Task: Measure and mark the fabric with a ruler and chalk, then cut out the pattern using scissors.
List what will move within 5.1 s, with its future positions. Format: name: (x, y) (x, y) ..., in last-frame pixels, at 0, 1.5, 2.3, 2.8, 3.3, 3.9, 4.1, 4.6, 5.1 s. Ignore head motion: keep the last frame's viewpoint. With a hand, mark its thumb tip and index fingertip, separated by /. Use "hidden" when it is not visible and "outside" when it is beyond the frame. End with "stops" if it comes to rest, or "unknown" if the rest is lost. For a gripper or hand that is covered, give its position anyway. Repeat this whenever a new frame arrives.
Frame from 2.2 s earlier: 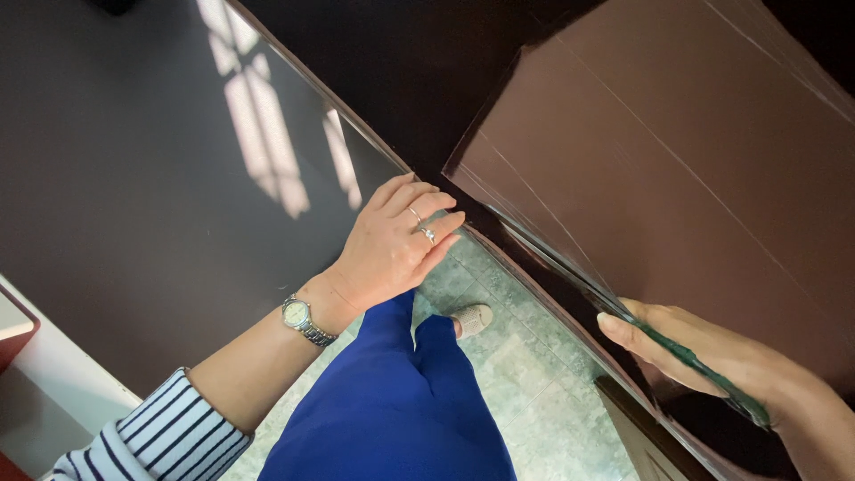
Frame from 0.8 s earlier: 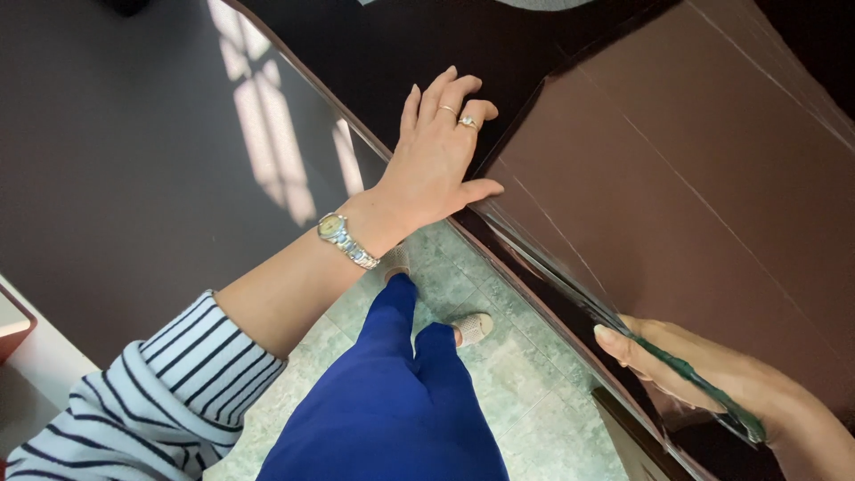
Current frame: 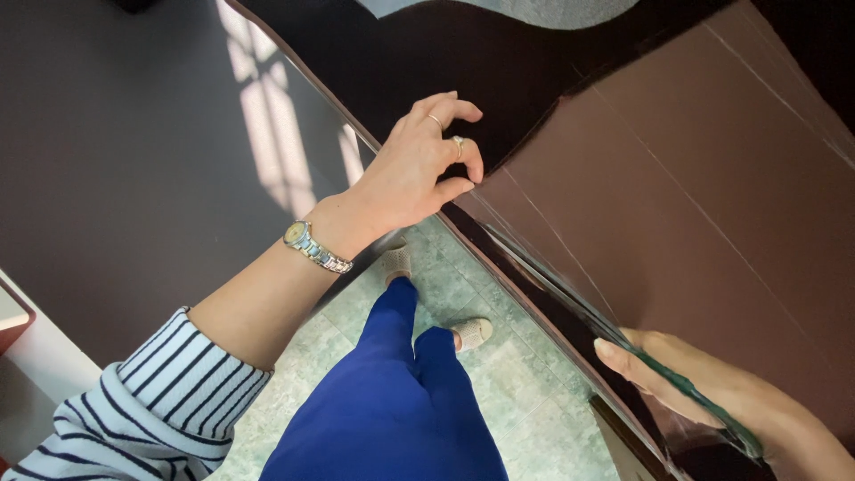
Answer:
large tailor's scissors with green handle: (612, 333) (588, 305) (598, 314) (783, 423) (799, 471) (808, 389) (804, 334) (665, 268) (475, 282)
narrow brown fabric strip: (560, 319) (560, 319) (560, 319) (560, 319) (542, 307) (467, 196) (424, 146) (383, 83) (383, 68)
left hand: (471, 186)/(474, 185) (466, 188)/(468, 178) (470, 190)/(470, 178) (574, 269)/(565, 272) (600, 377)/(596, 385) (513, 158)/(498, 154) (442, 102)/(448, 92) (389, 34)/(393, 28) (440, 193)/(462, 213)
right hand: (594, 344)/(647, 374) (569, 315)/(620, 342) (579, 331)/(635, 357) (760, 441)/(760, 472) outside (783, 403)/(776, 434) (772, 338)/(754, 365) (641, 249)/(606, 274) (474, 258)/(439, 273)

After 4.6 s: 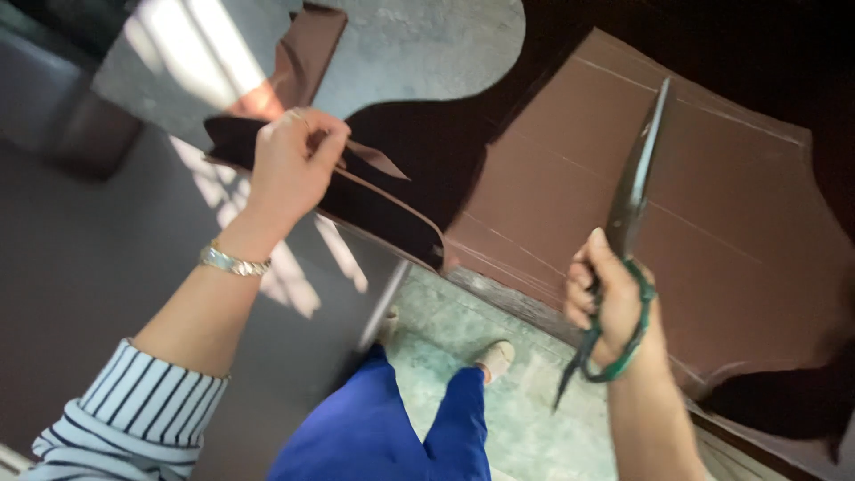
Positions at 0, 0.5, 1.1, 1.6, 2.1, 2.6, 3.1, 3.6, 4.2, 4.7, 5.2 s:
large tailor's scissors with green handle: (619, 238) (477, 303) (441, 316) (372, 360) (339, 366) (332, 358) (338, 356) (321, 365) (323, 362) (331, 354) (337, 341)
narrow brown fabric strip: (347, 171) (349, 162) (345, 153) (422, 247) (409, 247) (325, 157) stops
left hand: (342, 136)/(343, 130) (423, 241)/(446, 250) (428, 240)/(437, 242) (399, 241)/(406, 242) (382, 240)/(386, 244) (375, 242)/(382, 244) (420, 258)/(399, 231) (427, 254)/(429, 243) (414, 243)/(436, 249) (414, 245)/(428, 253) (409, 244)/(427, 254)
right hand: (594, 230)/(577, 259) (470, 284)/(445, 307) (437, 305)/(403, 329) (364, 356)/(327, 382) (331, 365)/(296, 391) (328, 359)/(290, 380) (335, 369)/(296, 377) (326, 376)/(286, 378) (331, 373)/(287, 373) (339, 367)/(292, 368) (341, 350)/(298, 358)

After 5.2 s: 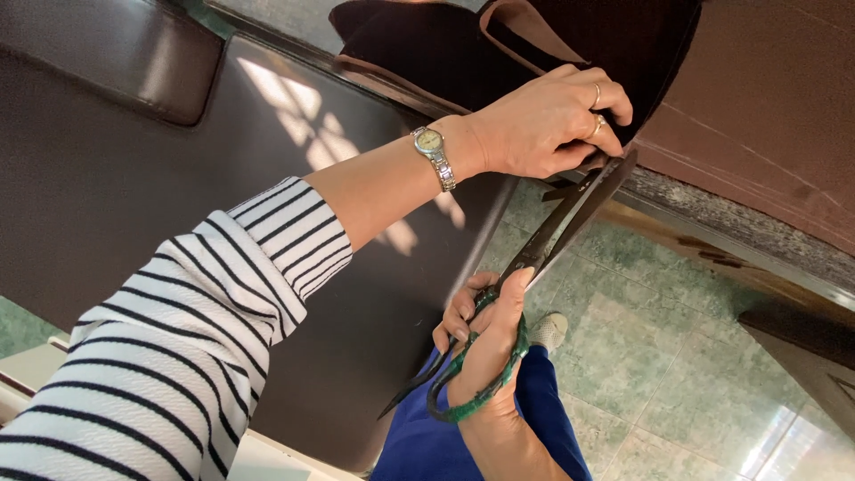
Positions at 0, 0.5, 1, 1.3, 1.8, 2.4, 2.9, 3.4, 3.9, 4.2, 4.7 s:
large tailor's scissors with green handle: (522, 266) (524, 255) (524, 252) (521, 251) (522, 252) (533, 253) (545, 247) (552, 251) (569, 251) (579, 261) (599, 259)
left hand: (596, 147)/(618, 159) (595, 150)/(620, 160) (595, 152)/(613, 161) (594, 153)/(613, 161) (594, 153)/(610, 164) (595, 149)/(612, 155) (593, 143)/(618, 152) (631, 111)/(675, 109) (617, 116)/(651, 108) (623, 108)/(653, 106) (617, 97)/(648, 104)
right hand: (534, 274)/(473, 286) (533, 258)/(476, 277) (529, 257)/(477, 280) (522, 253)/(476, 281) (519, 254)/(481, 286) (534, 264)/(482, 285) (546, 252)/(497, 281) (548, 253)/(504, 286) (558, 259)/(529, 304) (570, 266)/(529, 295) (592, 269)/(548, 291)

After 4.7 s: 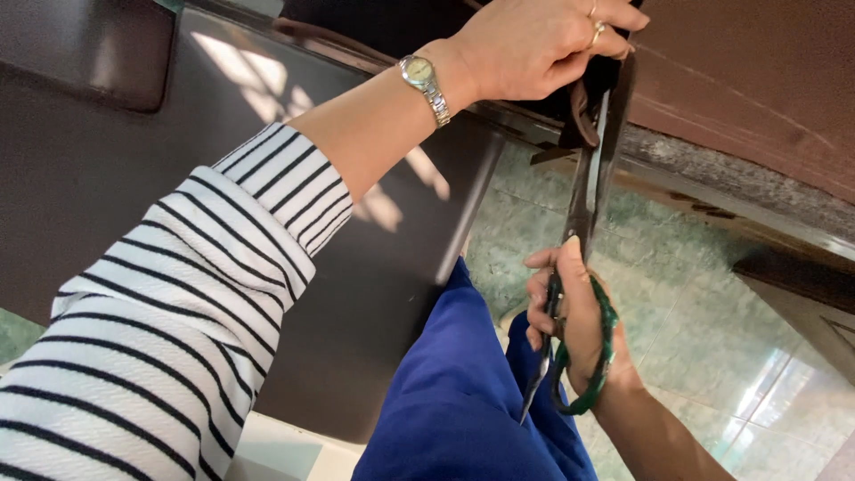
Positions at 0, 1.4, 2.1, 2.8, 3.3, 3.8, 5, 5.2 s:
large tailor's scissors with green handle: (578, 230) (595, 253) (592, 252) (587, 232) (582, 225) (586, 208) stops
left hand: (591, 49)/(626, 54) (602, 72)/(629, 56) (603, 80)/(630, 57) (598, 65)/outside (596, 68)/outside (597, 68)/outside (624, 24)/(665, 12) (622, 22)/(660, 11)
right hand: (571, 241)/(528, 266) (600, 266)/(544, 294) (595, 260)/(554, 300) (588, 238)/(544, 281) (585, 232)/(545, 279) (584, 213)/(545, 265) (580, 219)/(544, 269) (584, 222)/(540, 269)

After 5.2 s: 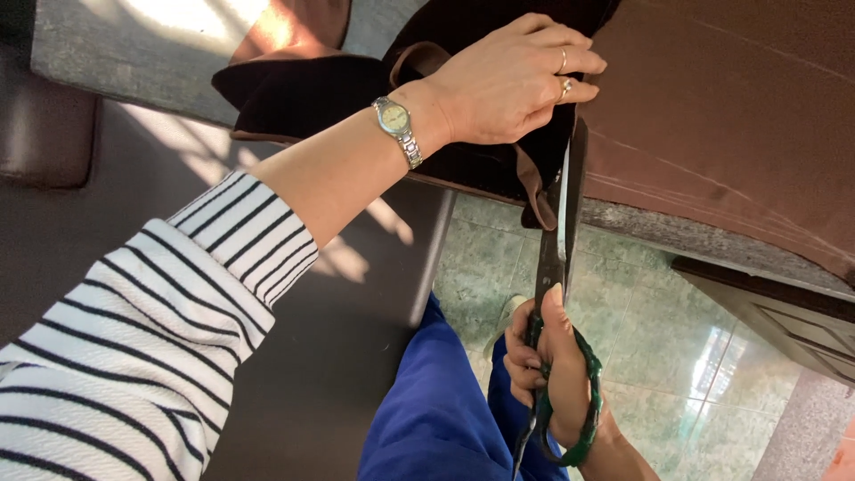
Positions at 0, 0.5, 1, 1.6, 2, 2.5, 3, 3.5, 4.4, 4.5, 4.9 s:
large tailor's scissors with green handle: (552, 275) (553, 273) (553, 275) (554, 259) (556, 246) (555, 239) (560, 228) (564, 245) (563, 221) (563, 220) (563, 227)
left hand: (563, 105)/(593, 94) (563, 105)/(591, 97) (561, 101)/(590, 86) (561, 99)/(588, 87) (555, 86)/(613, 54) (547, 81)/(608, 47) (544, 70)/(610, 30) (555, 92)/(612, 23) (557, 99)/(615, 18) (567, 83)/(622, 29) (573, 58)/(604, 49)
right hand: (554, 290)/(519, 336) (551, 287)/(525, 335) (551, 287)/(528, 338) (552, 270)/(530, 323) (557, 260)/(524, 314) (557, 253)/(527, 305) (563, 239)/(527, 293) (567, 258)/(528, 315) (556, 231)/(535, 291) (556, 231)/(536, 292) (561, 236)/(529, 293)

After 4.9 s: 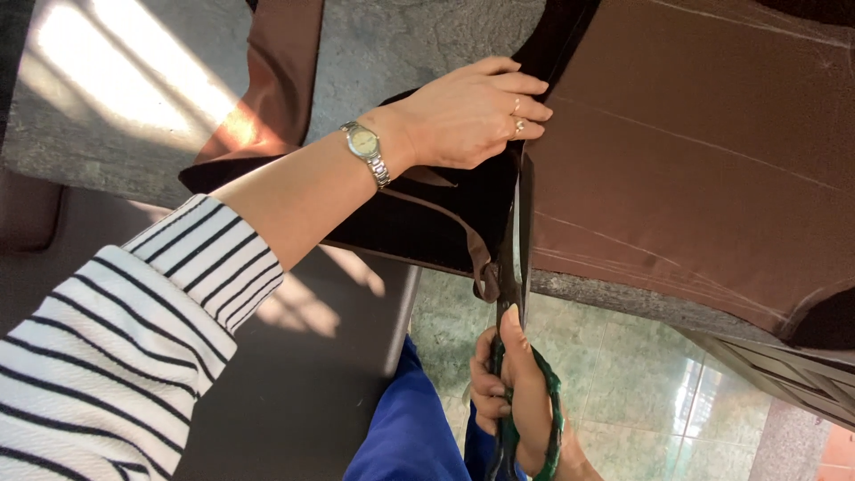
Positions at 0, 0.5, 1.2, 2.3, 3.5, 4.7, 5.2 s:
large tailor's scissors with green handle: (512, 298) (511, 276) (513, 282) (512, 254) (513, 239) (514, 242) (517, 224)
left hand: (513, 145)/(539, 137) (507, 137)/(535, 123) (512, 127)/(526, 124) (511, 112)/(547, 104) (509, 87)/(535, 92) (515, 79)/(544, 74) (517, 78)/(535, 76)
right hand: (509, 307)/(483, 361) (505, 284)/(482, 339) (511, 289)/(481, 341) (507, 256)/(487, 314) (515, 239)/(487, 298) (519, 245)/(483, 300) (526, 224)/(487, 283)

